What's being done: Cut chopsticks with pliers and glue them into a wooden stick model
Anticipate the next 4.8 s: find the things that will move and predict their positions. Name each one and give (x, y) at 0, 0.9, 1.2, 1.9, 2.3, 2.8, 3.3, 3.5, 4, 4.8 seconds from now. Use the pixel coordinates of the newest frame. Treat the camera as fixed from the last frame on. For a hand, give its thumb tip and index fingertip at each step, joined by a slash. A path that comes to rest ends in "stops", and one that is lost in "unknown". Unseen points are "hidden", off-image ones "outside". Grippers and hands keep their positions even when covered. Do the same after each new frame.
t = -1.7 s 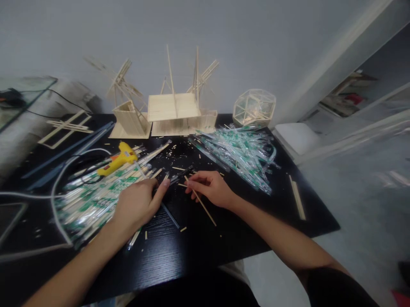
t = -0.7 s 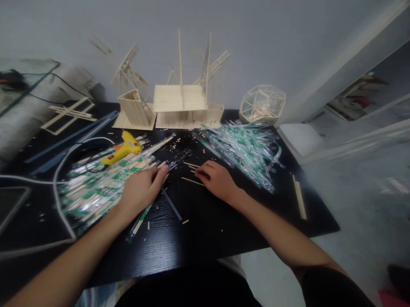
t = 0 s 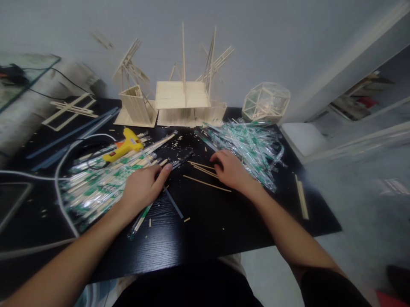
dark metal pliers: (173, 165) (174, 164) (167, 160) (159, 153) (165, 155) (180, 168) (182, 172) stops
bare wooden chopstick: (204, 166) (209, 167) (201, 165) (215, 146) (212, 177) (217, 191) (217, 190) (217, 189) (217, 187) (217, 195)
left hand: (170, 166)/(160, 182) (170, 166)/(161, 182) (164, 160)/(157, 183) (151, 157)/(153, 179) (160, 163)/(158, 177) (171, 175)/(169, 172) (173, 179)/(172, 173) (174, 180)/(173, 173) (175, 178)/(173, 177) (174, 177)/(167, 187)
right hand: (218, 165)/(212, 162) (216, 163)/(215, 161) (215, 165)/(214, 162) (215, 155)/(214, 158) (213, 163)/(209, 170) (200, 168)/(199, 171) (200, 170)/(201, 178) (200, 170)/(200, 178) (200, 170)/(197, 175) (198, 169)/(194, 175)

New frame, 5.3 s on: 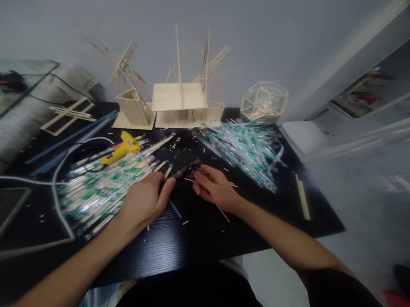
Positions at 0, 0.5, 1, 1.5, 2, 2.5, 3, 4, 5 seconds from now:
dark metal pliers: (179, 173) (180, 172) (179, 174) (179, 174) (180, 174) (179, 173) (176, 171) (177, 174) (165, 162)
bare wooden chopstick: (213, 200) (212, 198) (212, 198) (212, 197) (212, 197) (210, 196) (212, 195) (213, 199) (205, 200)
left hand: (172, 178)/(163, 190) (171, 177)/(165, 185) (170, 180)/(167, 182) (170, 180)/(168, 182) (170, 181)/(168, 182) (171, 179)/(162, 191) (168, 175)/(160, 190) (176, 180)/(164, 175) (166, 170)/(164, 188)
right hand: (193, 172)/(190, 178) (192, 174)/(190, 177) (194, 176)/(190, 182) (195, 176)/(189, 183) (195, 175)/(189, 184) (194, 176)/(188, 184) (196, 172)/(188, 183) (196, 171)/(194, 179) (203, 161)/(202, 161)

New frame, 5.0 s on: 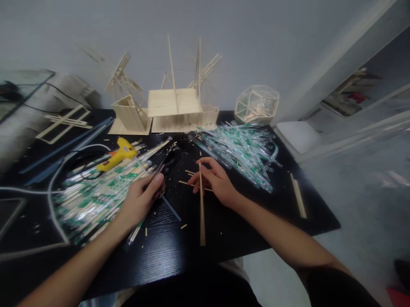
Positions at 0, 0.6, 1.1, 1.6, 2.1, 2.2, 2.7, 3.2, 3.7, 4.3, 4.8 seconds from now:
dark metal pliers: (161, 166) (131, 160) (108, 155) (109, 156) (159, 149) (170, 148) (172, 129) (172, 134) (180, 142) (165, 163) (164, 161)
bare wooden chopstick: (202, 203) (179, 162) (171, 171) (172, 173) (185, 190) (187, 186) (187, 186) (187, 187) (190, 175) (185, 179) (186, 180)
bare wooden chopstick: (192, 172) (192, 172) (199, 175) (200, 165) (196, 178) (194, 179) (196, 185) (192, 188) (194, 177) (188, 180) (189, 181)
left hand: (163, 174)/(162, 193) (151, 166)/(147, 180) (138, 161)/(134, 176) (140, 162)/(137, 179) (168, 166)/(161, 171) (174, 164)/(168, 165) (180, 149)/(171, 156) (182, 151)/(175, 158) (191, 166)/(183, 161) (186, 180)/(180, 175) (188, 179)/(180, 173)
right hand: (199, 165)/(198, 164) (206, 156)/(209, 161) (205, 179)/(202, 175) (206, 168)/(204, 170) (192, 180)/(189, 173) (190, 182)/(187, 176) (192, 182)/(188, 179) (188, 187)/(186, 183) (188, 181)/(184, 178) (184, 192)/(181, 192) (183, 191)/(181, 192)

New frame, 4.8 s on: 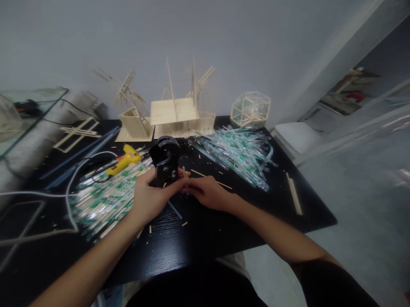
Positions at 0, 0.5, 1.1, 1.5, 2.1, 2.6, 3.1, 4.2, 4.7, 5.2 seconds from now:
dark metal pliers: (165, 164) (162, 167) (168, 176) (167, 177) (165, 176) (165, 170) (171, 178) (174, 178) (170, 174) (170, 173)
bare wooden chopstick: (185, 180) (186, 180) (185, 180) (185, 180) (183, 181) (203, 166) (208, 172) stops
bare wooden chopstick: (188, 181) (187, 181) (187, 181) (187, 181) (185, 182) (192, 180) (193, 193) (196, 198) stops
left hand: (187, 179)/(180, 174) (176, 177)/(174, 172) (157, 188)/(158, 164) (154, 190)/(153, 178) (136, 190)/(148, 181) (169, 175)/(158, 174) (168, 182)/(161, 187) (172, 181)/(159, 194) (167, 179)/(156, 191) (166, 179)/(157, 191)
right hand: (184, 191)/(182, 192) (184, 188)/(179, 191) (183, 186)/(179, 190) (183, 187)/(179, 191) (181, 188)/(176, 189) (205, 170)/(204, 168) (188, 181)/(189, 184) (184, 184)/(187, 188) (185, 181)/(184, 187) (186, 180)/(185, 185)

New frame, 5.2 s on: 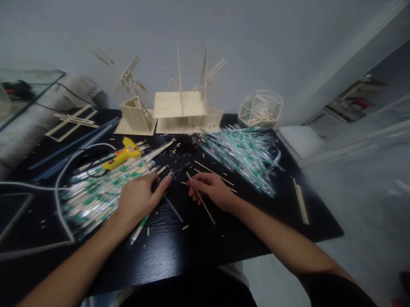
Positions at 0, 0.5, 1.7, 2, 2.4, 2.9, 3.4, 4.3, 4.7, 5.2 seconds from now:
dark metal pliers: (172, 171) (168, 170) (169, 170) (169, 170) (159, 167) (164, 172) (145, 161) (133, 162) (135, 162) (137, 163)
bare wooden chopstick: (201, 198) (206, 168) (205, 168) (205, 167) (204, 168) (203, 167) (216, 175) stops
chopsticks in green-printed wrapper: (141, 225) (141, 225) (141, 225) (141, 225) (147, 209) (151, 211) (168, 202) (91, 207) (89, 210) (114, 199)
left hand: (168, 177)/(157, 189) (164, 170)/(157, 187) (166, 171)/(159, 185) (166, 171)/(158, 187) (166, 175)/(154, 178) (165, 179)/(159, 183) (166, 172)/(160, 185) (150, 165)/(149, 171) (153, 165)/(151, 173) (154, 166)/(148, 175)
right hand: (190, 181)/(188, 186) (206, 168)/(206, 170) (206, 171)/(205, 170) (206, 170)/(206, 171) (205, 168)/(205, 170) (202, 171)/(200, 172) (193, 180)/(192, 180) (181, 198)/(178, 201) (164, 197)/(165, 196) (218, 140)/(221, 144)

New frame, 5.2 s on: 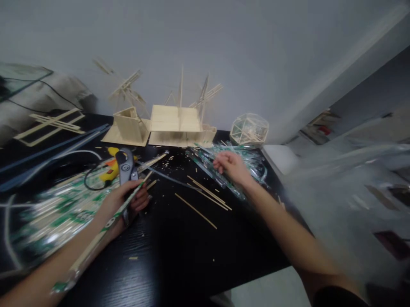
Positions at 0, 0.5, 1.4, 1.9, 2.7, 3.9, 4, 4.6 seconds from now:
dark metal pliers: (127, 177) (128, 174) (129, 175) (129, 177) (133, 174) (157, 192) (157, 191) (161, 194)
chopsticks in green-printed wrapper: (106, 230) (114, 224) (114, 231) (110, 231) (139, 226) (173, 255) (171, 255) (164, 256)
left hand: (146, 181)/(138, 191) (147, 182)/(138, 193) (149, 182)/(141, 193) (149, 183)/(141, 194) (153, 184)/(147, 192) (175, 207)/(160, 222) (174, 207)/(161, 220) (173, 212)/(161, 226)
right hand: (213, 157)/(215, 161) (254, 137)/(258, 137) (184, 206)/(182, 201) (147, 247)/(148, 246) (234, 149)/(238, 144) (169, 201)/(175, 216) stops

